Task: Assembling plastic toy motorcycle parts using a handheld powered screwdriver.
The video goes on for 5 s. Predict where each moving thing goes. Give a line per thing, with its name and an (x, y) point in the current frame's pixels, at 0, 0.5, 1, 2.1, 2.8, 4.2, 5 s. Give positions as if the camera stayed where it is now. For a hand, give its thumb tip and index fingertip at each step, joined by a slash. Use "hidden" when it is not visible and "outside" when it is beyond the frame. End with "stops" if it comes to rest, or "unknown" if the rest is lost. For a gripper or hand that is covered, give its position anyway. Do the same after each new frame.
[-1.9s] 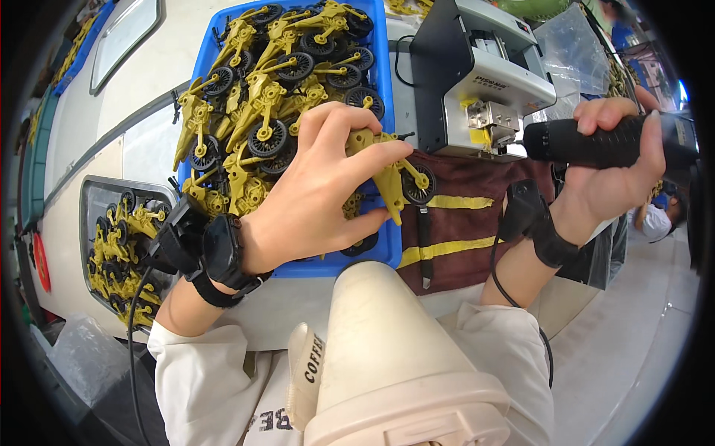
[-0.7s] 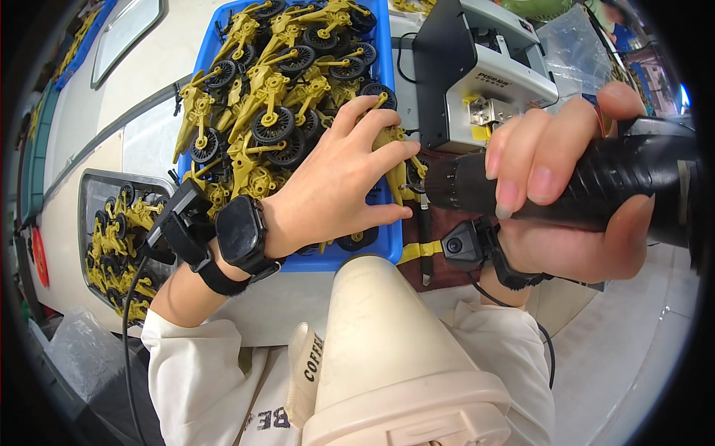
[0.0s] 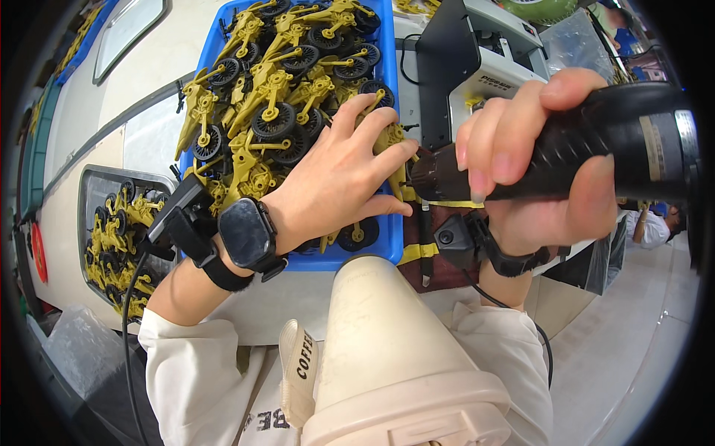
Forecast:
black electric screwdriver: (564, 151) (619, 164) (594, 121) (579, 148) (565, 134) (595, 171) (595, 115)
yellow toy motorcycle with black wheels: (391, 151) (393, 158) (401, 164) (390, 155) (387, 155) (394, 174) (397, 178)
left hand: (395, 204)/(411, 148) (392, 215)/(421, 161) (392, 214)/(427, 136) (379, 209)/(417, 161) (375, 209)/(412, 164) (368, 216)/(419, 128) (367, 218)/(415, 143)
right hand: (626, 153)/(537, 46) (686, 180)/(665, 127) (616, 86)/(595, 64) (595, 150)/(539, 37) (580, 144)/(516, 37) (669, 184)/(631, 86) (615, 77)/(603, 68)

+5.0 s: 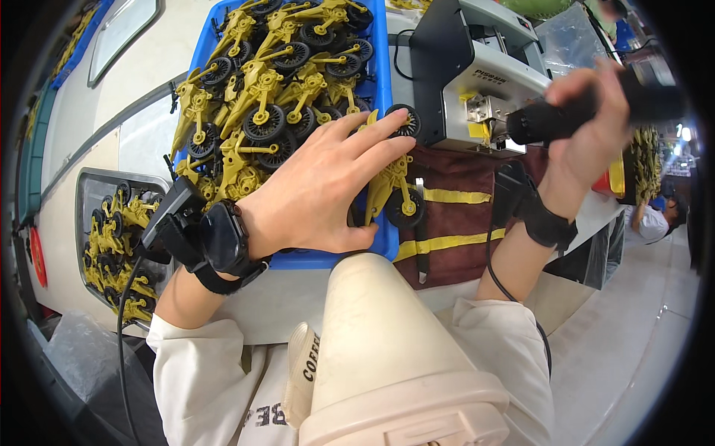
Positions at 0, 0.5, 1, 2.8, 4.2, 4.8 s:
black electric screwdriver: (592, 109) (601, 131) (582, 102) (592, 125) (571, 144) (571, 143)
left hand: (361, 216)/(408, 140) (368, 222)/(411, 124) (366, 217)/(408, 132) unknown
right hand: (613, 71)/(601, 62) (641, 104)/(619, 72) (585, 63)/(576, 57) (623, 109)/(600, 72) (659, 157)/(610, 58) (654, 151)/(605, 59)

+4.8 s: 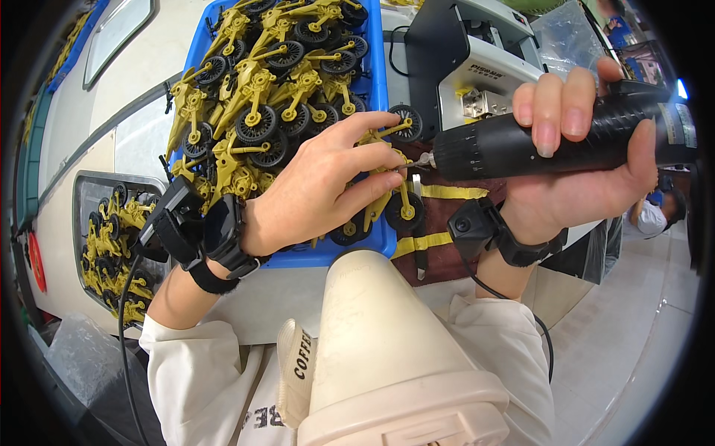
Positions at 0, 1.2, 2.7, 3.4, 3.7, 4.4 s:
black electric screwdriver: (567, 136) (572, 144) (560, 139) (583, 93) (576, 166) (551, 144)
left hand: (385, 175)/(390, 167) (379, 233)/(414, 141) (377, 229)/(401, 137) (380, 227)/(390, 101) (379, 231)/(393, 105) (381, 225)/(408, 116)
right hand: (651, 142)/(600, 51) (657, 153)/(580, 23) (653, 189)/(557, 18) (598, 53)/(587, 48) (673, 201)/(622, 64) (650, 179)/(580, 32)

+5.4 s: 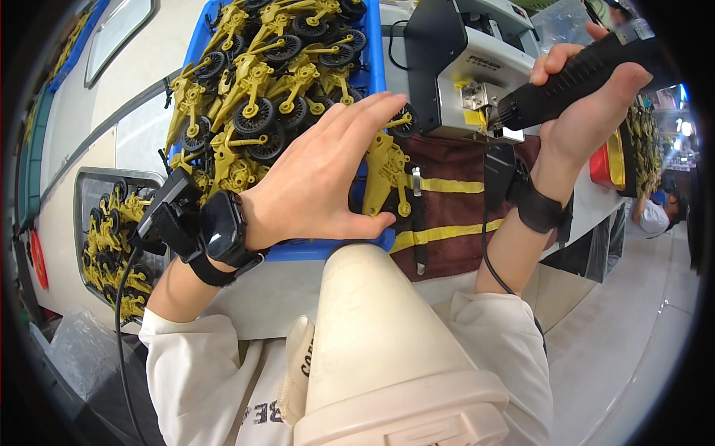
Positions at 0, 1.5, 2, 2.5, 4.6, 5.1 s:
black electric screwdriver: (575, 81) (566, 98) (567, 94) (562, 107) (624, 161) (617, 159)
yellow toy motorcycle with black wheels: (385, 165) (394, 179) (395, 179) (372, 182) (328, 181) (328, 181)
left hand: (381, 210)/(404, 97) (380, 227)/(416, 125) (382, 227)/(418, 126) (388, 152)/(384, 98) (219, 411)/(255, 388) (454, 380)/(439, 359)
right hand: (649, 86)/(581, 29) (667, 235)/(584, 32) (663, 185)/(578, 32) (659, 234)/(581, 25) unknown

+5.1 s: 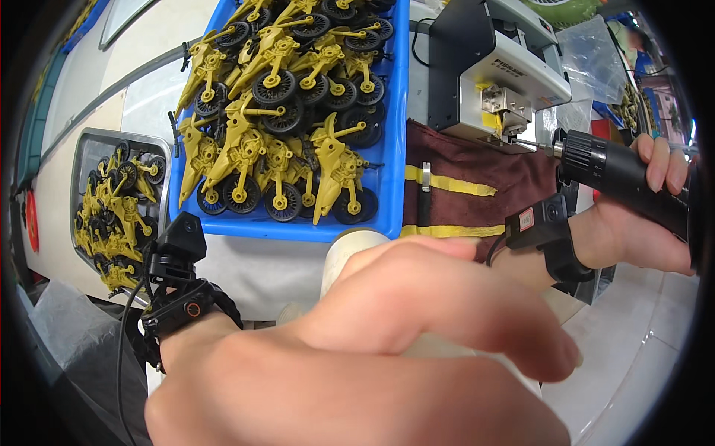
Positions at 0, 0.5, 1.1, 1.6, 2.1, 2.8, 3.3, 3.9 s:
black electric screwdriver: (626, 176) (628, 173) (628, 169) (627, 169) (626, 164) (669, 224) (664, 202) (655, 183)
cream lidded coffee cup: (357, 248) (357, 248) (393, 356) (392, 349) (378, 349) (226, 346) (229, 335) (241, 350)
left hand: (467, 376)/(448, 354) outside/(387, 415) outside (381, 439)/(322, 437) (440, 425)/(402, 408) (273, 425)/(153, 329) (231, 376)/(180, 302) (194, 356)/(162, 265)

